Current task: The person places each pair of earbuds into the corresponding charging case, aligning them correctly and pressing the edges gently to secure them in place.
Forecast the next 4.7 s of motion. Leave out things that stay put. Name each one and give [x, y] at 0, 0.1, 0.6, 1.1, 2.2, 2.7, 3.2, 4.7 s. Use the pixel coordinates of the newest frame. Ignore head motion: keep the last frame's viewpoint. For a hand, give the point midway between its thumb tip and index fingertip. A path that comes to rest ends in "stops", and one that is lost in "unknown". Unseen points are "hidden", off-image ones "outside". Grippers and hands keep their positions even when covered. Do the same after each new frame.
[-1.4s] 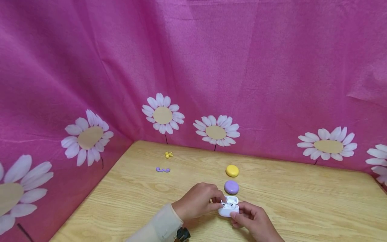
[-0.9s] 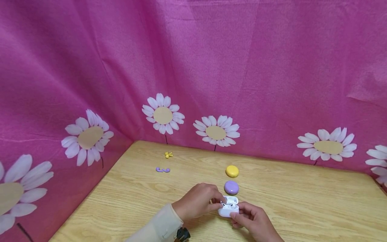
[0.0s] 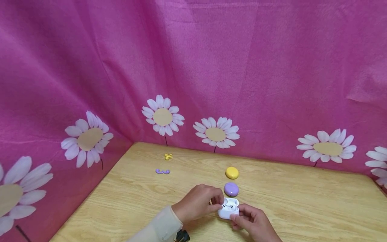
right hand: [231, 210] [231, 210] [232, 210] [232, 209] [234, 208] [233, 208] [234, 205] [235, 200]

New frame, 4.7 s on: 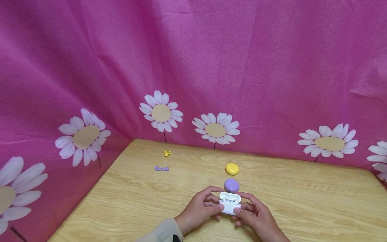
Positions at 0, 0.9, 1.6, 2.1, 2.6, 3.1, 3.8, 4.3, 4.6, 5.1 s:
white charging case: [230, 204] [229, 205] [229, 206] [229, 207] [228, 209] [230, 210] [231, 212] stops
left hand: [225, 195] [226, 197] [226, 198] [226, 199] [225, 204] [226, 205] [227, 208] stops
right hand: [235, 198] [235, 200] [235, 200] [235, 201] [233, 206] [235, 209] stops

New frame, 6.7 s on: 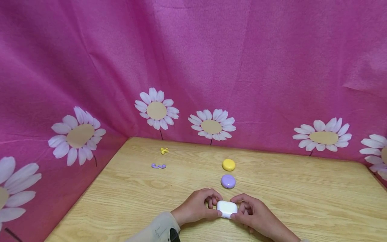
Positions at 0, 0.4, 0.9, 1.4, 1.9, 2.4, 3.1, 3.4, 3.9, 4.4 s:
left hand: [223, 204] [223, 203] [223, 204] [223, 203] [223, 203] [221, 191] [218, 177] [221, 175] [220, 174] [223, 177]
right hand: [231, 205] [231, 205] [232, 205] [232, 205] [232, 204] [235, 196] [238, 179] [237, 177] [235, 176] unknown

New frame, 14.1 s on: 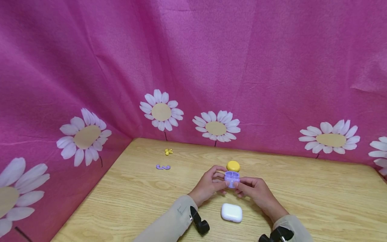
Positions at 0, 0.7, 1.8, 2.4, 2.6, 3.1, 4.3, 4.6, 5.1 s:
left hand: [229, 174] [230, 174] [205, 155] [183, 142] [180, 140] [175, 146] [173, 160] [174, 162] [173, 164]

